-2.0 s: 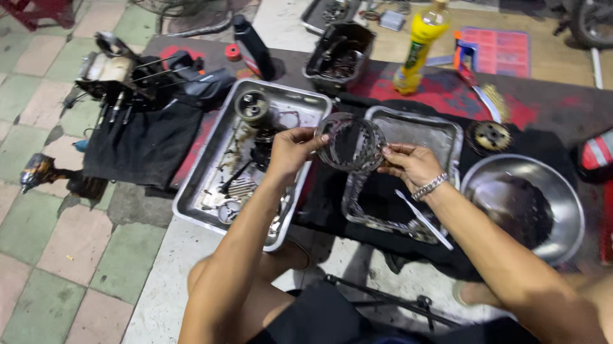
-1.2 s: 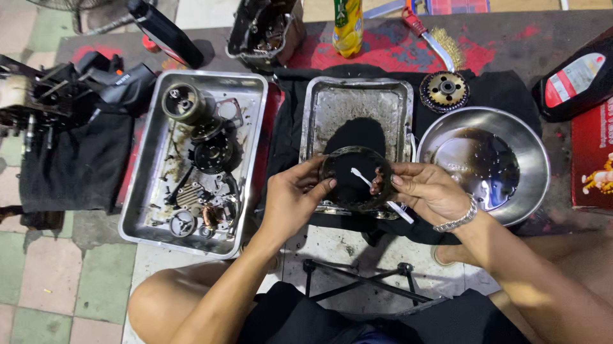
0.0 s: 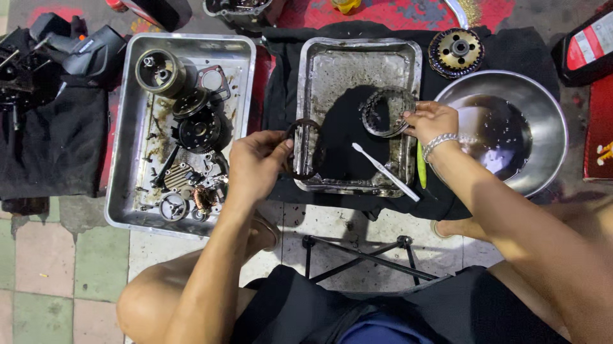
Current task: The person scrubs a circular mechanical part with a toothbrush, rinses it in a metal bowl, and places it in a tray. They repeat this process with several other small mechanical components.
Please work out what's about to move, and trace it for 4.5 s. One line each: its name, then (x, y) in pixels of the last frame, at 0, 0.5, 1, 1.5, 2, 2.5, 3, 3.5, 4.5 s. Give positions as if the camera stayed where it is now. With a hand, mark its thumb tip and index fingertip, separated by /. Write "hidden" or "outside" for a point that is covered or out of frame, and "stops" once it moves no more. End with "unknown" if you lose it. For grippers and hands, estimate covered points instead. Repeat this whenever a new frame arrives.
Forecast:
toothed steel clutch plate ring: (304, 149) (306, 141) (343, 160) (345, 161) (343, 161) (344, 163) (346, 162) (349, 161) (341, 156)
stack of oily clutch plates: (389, 113) (371, 120) stops
white and grey toothbrush: (385, 172) (386, 170) (380, 152) (356, 153) (354, 153) (353, 156) (354, 154) (355, 160) (349, 159)
left hand: (289, 142)/(288, 138) (302, 147)/(298, 142) (325, 162)/(321, 157) (328, 161)/(323, 157) (324, 169)/(323, 152) (325, 171)/(326, 154) (330, 176)/(328, 160) (337, 170)/(330, 161) (334, 166)/(325, 155)
right hand: (406, 115)/(412, 108) (388, 157)/(393, 147) (388, 161)/(389, 150) (367, 170)/(364, 160) (367, 172)/(363, 161) (366, 172)/(362, 163) (364, 174)/(362, 162) stops

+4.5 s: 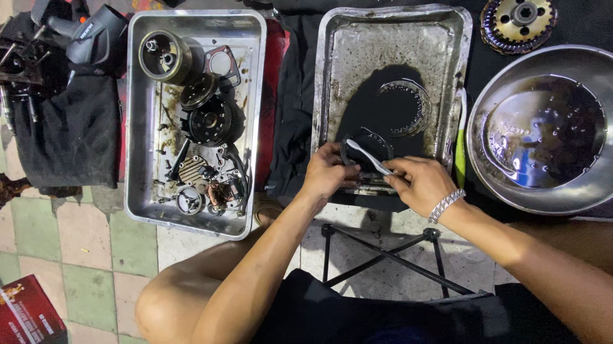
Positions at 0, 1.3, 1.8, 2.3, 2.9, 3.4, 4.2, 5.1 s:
toothed steel clutch plate ring: (367, 153) (373, 148) (372, 142) (367, 138) (349, 136) (358, 145) (355, 136) (348, 128)
white and grey toothbrush: (375, 162) (395, 143) (402, 140) (399, 142) (400, 153) (403, 147) (404, 155) (393, 167)
left hand: (358, 165)/(348, 152) (356, 151)/(358, 147) (353, 149)/(354, 145) (348, 147)/(351, 143) (328, 141)/(333, 137) (334, 147)/(339, 148) (331, 145)/(335, 139) (327, 141)/(331, 133)
right hand: (389, 178)/(388, 166) (401, 166)/(403, 152) (408, 163)/(411, 148) (408, 159)/(410, 144) (413, 169)/(411, 154) (417, 168)/(415, 153) (417, 177)/(418, 158) (404, 188)/(404, 169)

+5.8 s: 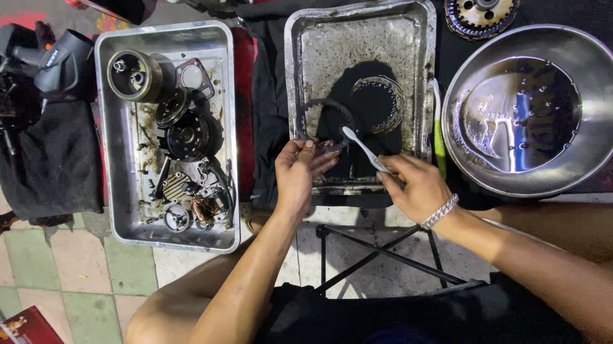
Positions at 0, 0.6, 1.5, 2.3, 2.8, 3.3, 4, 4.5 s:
toothed steel clutch plate ring: (327, 125) (335, 128) (334, 142) (347, 154) (347, 154) (347, 150) (328, 132) (333, 138)
white and grey toothbrush: (371, 156) (356, 166) (392, 151) (359, 147) (352, 159) (359, 151) (348, 174) (371, 164)
left hand: (309, 143)/(313, 147) (312, 145)/(318, 149) (304, 153)/(308, 142) (322, 163)/(322, 149) (320, 160)/(320, 147) (321, 159)/(322, 146) (306, 147)/(310, 140) (316, 145)/(315, 148)
right hand: (377, 177)/(376, 163) (371, 184)/(368, 167) (403, 164)/(404, 153) (379, 163)/(373, 151) (377, 170)/(368, 157) (376, 171)/(370, 156) (365, 192)/(358, 174) (385, 184)/(379, 164)

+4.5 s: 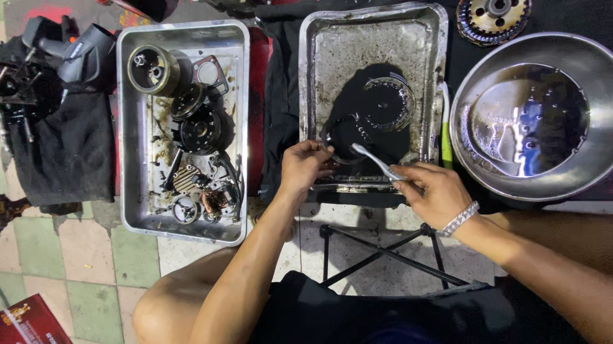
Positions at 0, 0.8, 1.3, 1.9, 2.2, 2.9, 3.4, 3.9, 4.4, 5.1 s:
toothed steel clutch plate ring: (347, 140) (345, 151) (347, 141) (367, 152) (367, 148) (349, 121) (500, 116) (525, 122) (531, 120) (516, 121)
white and grey toothbrush: (383, 166) (392, 148) (391, 149) (383, 143) (367, 163) (387, 158) (392, 173) stops
left hand: (329, 146)/(328, 148) (317, 152)/(322, 153) (328, 156)/(329, 159) (345, 163)/(347, 162) (343, 162)/(345, 162) (326, 140)/(325, 129) (475, 113)/(473, 98) (505, 154)/(507, 148) (515, 160)/(522, 128) (486, 116)/(480, 108)
right hand: (396, 186)/(391, 167) (405, 164)/(400, 150) (399, 174)/(402, 153) (396, 167)/(396, 147) (384, 185)/(379, 166) (394, 166)/(399, 143) (587, 119)/(593, 96) (603, 108)/(607, 87) (605, 101)/(610, 80) outside/(612, 74)

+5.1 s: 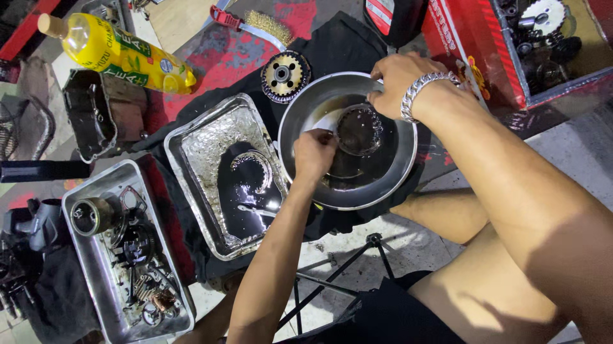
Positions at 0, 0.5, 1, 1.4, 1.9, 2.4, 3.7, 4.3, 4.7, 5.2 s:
toothed steel clutch plate ring: (359, 131) (363, 131) (339, 119) (321, 123) (318, 125) (319, 127) (323, 124) (318, 122) stops
left hand: (333, 138)/(329, 133) (365, 158)/(364, 151) (313, 124)/(311, 119) (292, 133)/(292, 129) (288, 136)/(289, 131) (300, 125)/(293, 116) (303, 137)/(299, 137) (299, 132)/(295, 127) (304, 139)/(299, 136) (305, 135)/(298, 128)
right hand: (372, 97)/(373, 82) (369, 97)/(373, 79) (369, 94)/(371, 75) (358, 91)/(359, 73) (329, 94)/(324, 83) (322, 109)/(317, 99) (324, 98)/(319, 79) (315, 112)/(314, 101) (320, 105)/(318, 90) (314, 123)/(310, 118)

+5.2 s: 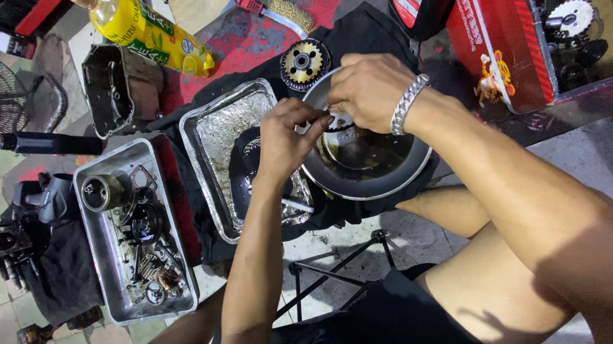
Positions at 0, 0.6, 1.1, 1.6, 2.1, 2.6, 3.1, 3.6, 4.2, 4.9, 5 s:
toothed steel clutch plate ring: (347, 107) (348, 99) (331, 77) (361, 69) (344, 88) (320, 110) (312, 115) (305, 117) stops
left hand: (329, 122)/(323, 115) (332, 123)/(326, 117) (365, 131)/(358, 128) (355, 144)/(347, 134) (318, 107)/(318, 112) (309, 123)/(304, 119) (292, 137)/(296, 141) (284, 150)/(287, 148) (283, 156)/(282, 155) stops
right hand: (339, 110)/(335, 105) (343, 85)/(342, 77) (351, 52)/(351, 43) (378, 49)/(380, 45) (374, 60)/(374, 60) (399, 25)/(398, 24) (377, 102)/(376, 93) (347, 145)/(344, 135) (342, 140)/(341, 142) (337, 139)/(343, 147) (337, 137)/(344, 145)

